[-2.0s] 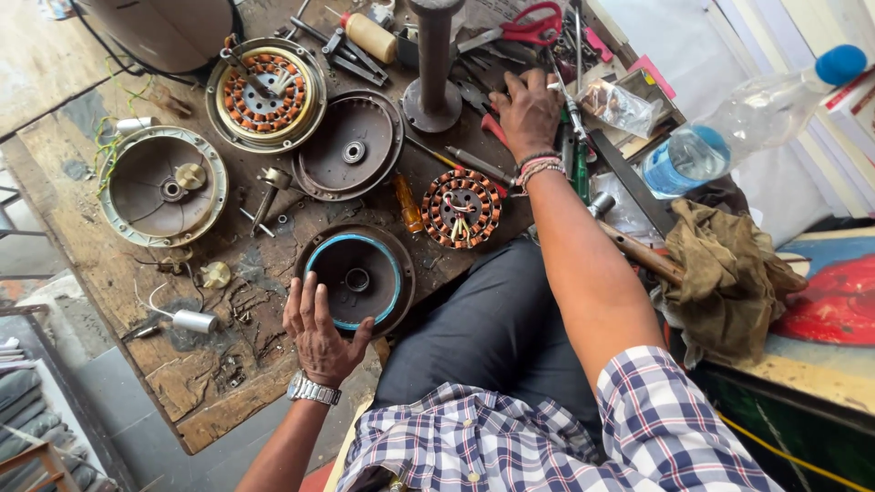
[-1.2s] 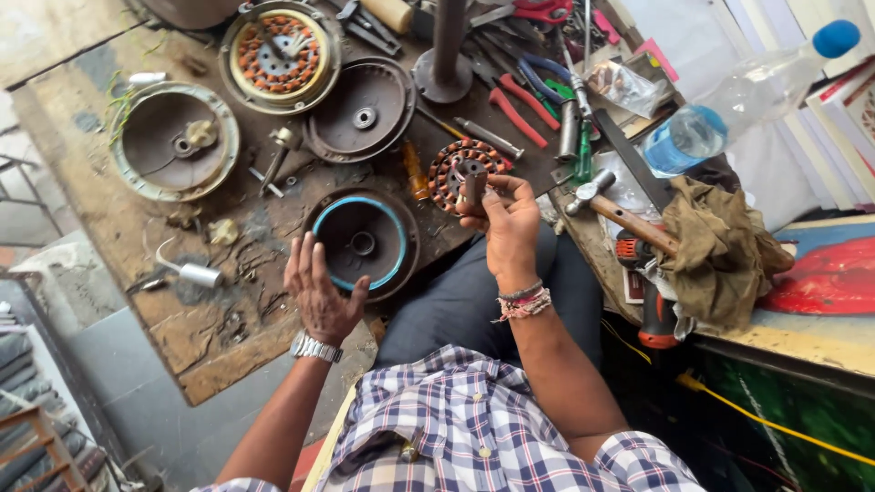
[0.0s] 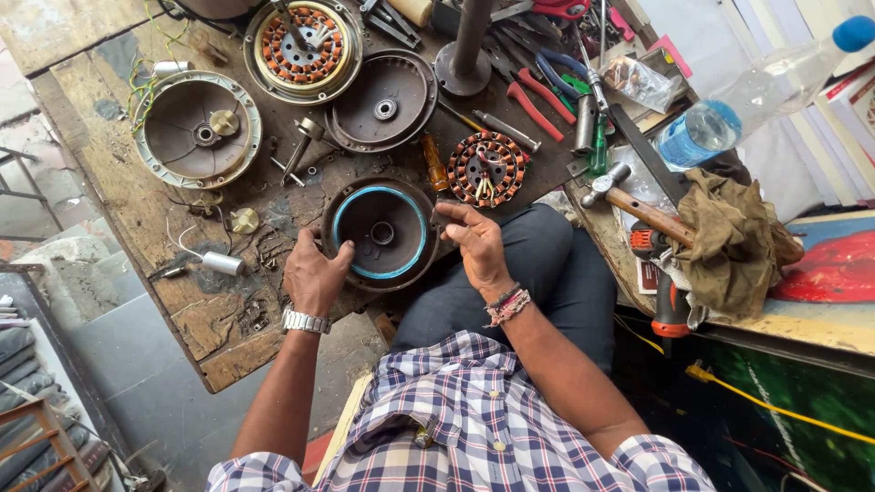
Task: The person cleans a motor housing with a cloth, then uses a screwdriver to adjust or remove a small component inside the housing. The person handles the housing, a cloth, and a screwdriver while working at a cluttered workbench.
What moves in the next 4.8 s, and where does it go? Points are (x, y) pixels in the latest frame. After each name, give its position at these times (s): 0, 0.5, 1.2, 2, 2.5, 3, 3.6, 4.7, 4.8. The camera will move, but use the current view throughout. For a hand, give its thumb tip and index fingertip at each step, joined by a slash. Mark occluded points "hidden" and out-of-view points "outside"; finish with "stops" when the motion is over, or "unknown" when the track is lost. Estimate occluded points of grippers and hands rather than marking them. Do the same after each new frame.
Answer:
dark round motor housing with blue ring: (381, 234) (345, 225) (395, 195) (392, 190) (393, 196) (399, 193) (399, 197) (408, 193) (408, 191)
small dark brown piece of abrasive cloth: (440, 219) (442, 218) (420, 234) (395, 251) (418, 211) (395, 252) (418, 219) (394, 241) (408, 241)
left hand: (347, 245)/(319, 239) (311, 213)/(286, 205) (397, 193)/(379, 171) (392, 184)/(380, 161) (392, 184)/(380, 160) (396, 182)/(384, 158) (397, 184)/(386, 158) (404, 177)/(396, 150) (403, 176)/(396, 150)
right hand: (449, 227)/(442, 212) (439, 227)/(451, 198) (422, 243)/(407, 226) (398, 250)/(388, 241) (408, 242)/(399, 229) (403, 259)/(388, 231) (424, 258)/(401, 219) stops

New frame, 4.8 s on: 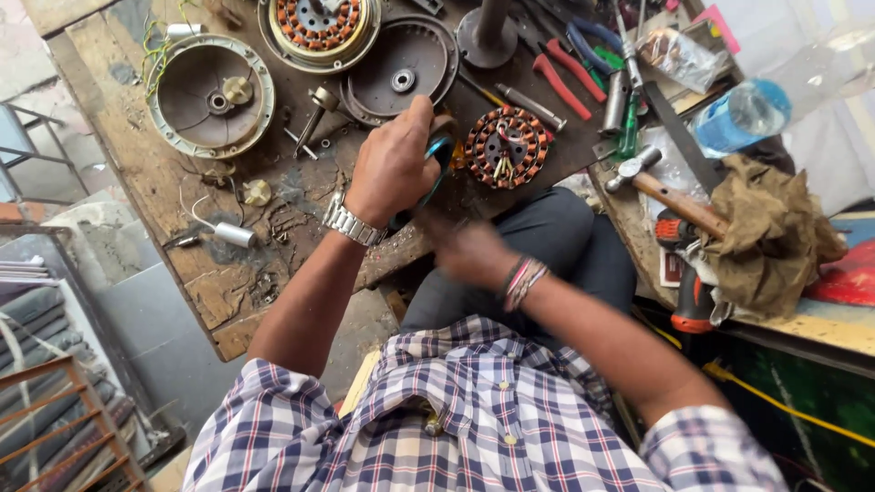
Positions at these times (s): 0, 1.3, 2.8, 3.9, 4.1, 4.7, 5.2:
dark round motor housing with blue ring: (429, 169) (428, 162) (409, 175) stops
small dark brown piece of abrasive cloth: (427, 221) (419, 222) (436, 183) (461, 186) (461, 182) (437, 180) hidden
right hand: (445, 242)/(420, 195) (415, 245)/(418, 201) (451, 229)/(426, 194) (459, 186)/(471, 160) (456, 188)/(464, 163) (442, 187)/(437, 175) (444, 205)/(447, 205)

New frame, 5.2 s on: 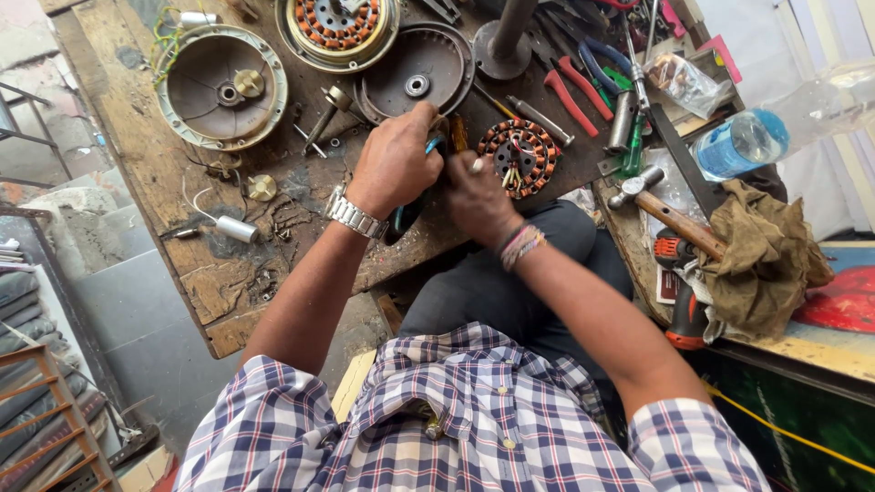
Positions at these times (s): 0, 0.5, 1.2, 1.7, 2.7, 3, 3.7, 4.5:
dark round motor housing with blue ring: (417, 184) (423, 187) (425, 186) (424, 187) (423, 182) (422, 190) (409, 206) (376, 227)
small dark brown piece of abrasive cloth: hidden hidden hidden hidden hidden hidden (401, 241) (371, 267)
left hand: (429, 151)/(428, 121) (434, 158)/(432, 138) (434, 158)/(433, 137) (434, 156)/(434, 135) (434, 159)/(434, 137) (439, 156)/(433, 129) (432, 150)/(420, 136) (384, 182)/(384, 155)
right hand: (448, 213)/(451, 213) (444, 214)/(437, 197) (441, 213)/(436, 202) (447, 214)/(434, 198) (447, 220)/(438, 206) (441, 221)/(430, 206) (386, 266)/(388, 234) (371, 281)/(362, 253)

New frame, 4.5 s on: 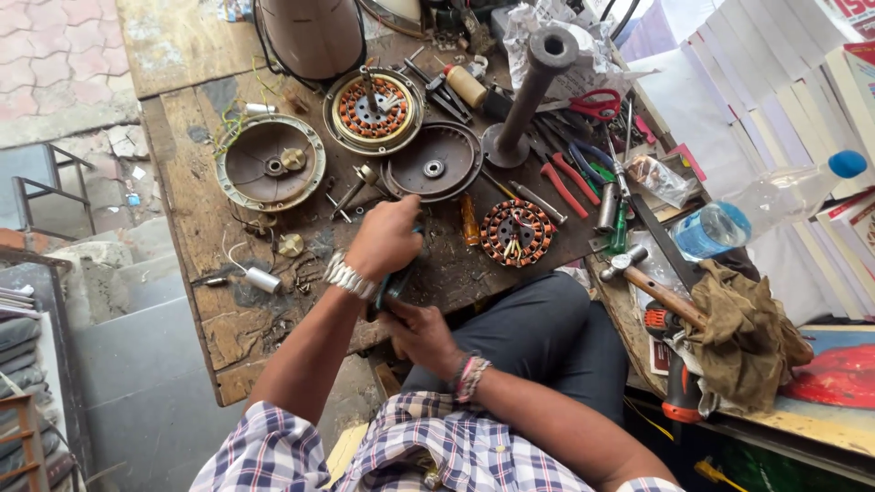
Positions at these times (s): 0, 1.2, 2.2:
dark round motor housing with blue ring: (398, 271) (398, 252) (399, 250)
left hand: (409, 231)/(411, 209) (419, 210)/(421, 207) (422, 209)/(423, 205)
right hand: (387, 322)/(381, 296) (405, 301)/(393, 275) (414, 285)/(403, 266)

